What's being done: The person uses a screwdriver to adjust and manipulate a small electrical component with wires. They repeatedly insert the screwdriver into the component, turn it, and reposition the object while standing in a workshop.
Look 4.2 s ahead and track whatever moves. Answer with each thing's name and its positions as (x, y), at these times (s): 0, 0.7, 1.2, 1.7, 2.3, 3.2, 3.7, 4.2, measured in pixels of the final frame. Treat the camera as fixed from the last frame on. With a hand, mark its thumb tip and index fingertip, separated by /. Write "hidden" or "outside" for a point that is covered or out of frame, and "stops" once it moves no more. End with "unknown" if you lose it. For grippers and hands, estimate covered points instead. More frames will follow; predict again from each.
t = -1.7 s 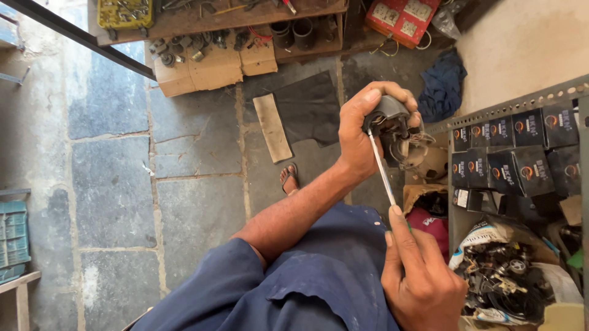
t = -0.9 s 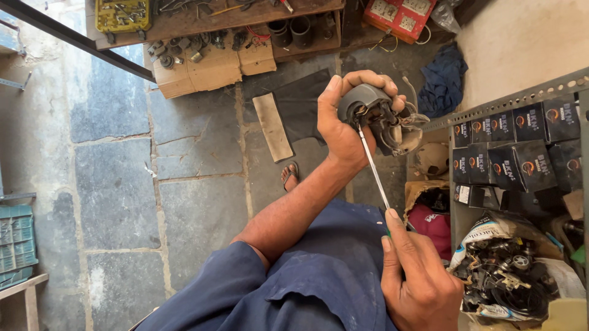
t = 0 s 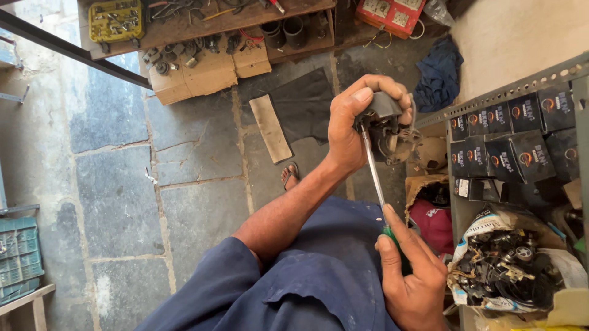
green-handled screwdriver: (382, 200) (383, 209) (379, 202) (431, 214) (498, 189) (499, 174) (512, 163) hidden
black switch housing with wires: (387, 125) (395, 126) (373, 115) (395, 129) (473, 164) (457, 154) (451, 158) (459, 169)
left hand: (364, 95)/(394, 102) (374, 93)/(406, 102) (343, 80)/(369, 78) (371, 89)/(394, 86) (460, 144)/(483, 131) (468, 171)/(470, 130) (469, 180)/(466, 145) (470, 200)/(466, 157)
right hand: (383, 236)/(390, 206) (392, 245)/(391, 213) (399, 225)/(374, 205) (405, 230)/(408, 225) (462, 190)/(461, 191) (474, 174)/(456, 169) (465, 173)/(453, 170) unknown

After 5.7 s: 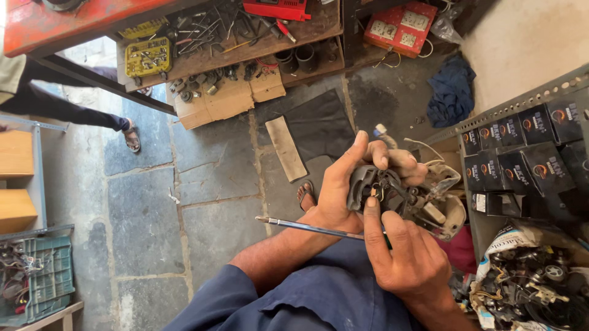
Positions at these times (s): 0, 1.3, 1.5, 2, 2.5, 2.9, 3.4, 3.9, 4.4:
green-handled screwdriver: (345, 234) (391, 209) (388, 209) (392, 210) (402, 211) (405, 202) (401, 203) (401, 212) (389, 220)
black switch housing with wires: (388, 191) (358, 155) (354, 156) (353, 159) (351, 161) (353, 170) (351, 173) (351, 175) (347, 170)
left hand: (361, 135)/(377, 172) (322, 104)/(360, 124) (316, 105)/(359, 129) (315, 104)/(361, 131) (332, 111)/(366, 139) (342, 112)/(366, 142) (336, 115)/(362, 144) (339, 121)/(362, 151) (327, 115)/(356, 145)
right hand: (379, 217)/(372, 196) (397, 250)/(408, 220) (395, 248)/(403, 220) (396, 245)/(403, 217) (417, 250)/(413, 214) (441, 232)/(419, 200) (413, 233)/(414, 204) (412, 235)/(411, 213) (397, 223)/(379, 214)

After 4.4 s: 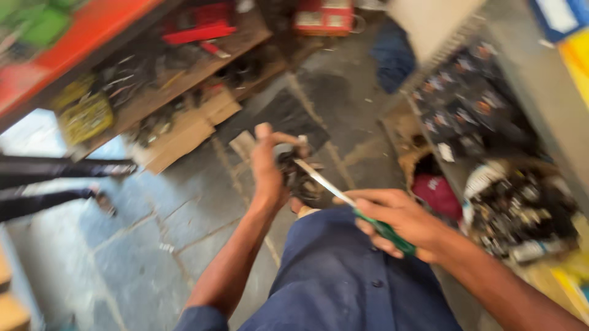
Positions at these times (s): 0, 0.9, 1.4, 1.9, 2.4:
green-handled screwdriver: (351, 203) (376, 208) (398, 229) (449, 277) hidden
black switch housing with wires: (296, 171) (308, 184) (355, 218) (335, 270) (319, 243)
left hand: (257, 128)/(297, 145) (268, 134)/(310, 150) (353, 228)/(360, 209) (337, 270)/(342, 268) (322, 241)/(322, 237)
right hand: (357, 204)/(342, 200) (317, 216)/(352, 212) (354, 244)/(384, 226) (443, 284)/(445, 278) (454, 283)/(468, 294)

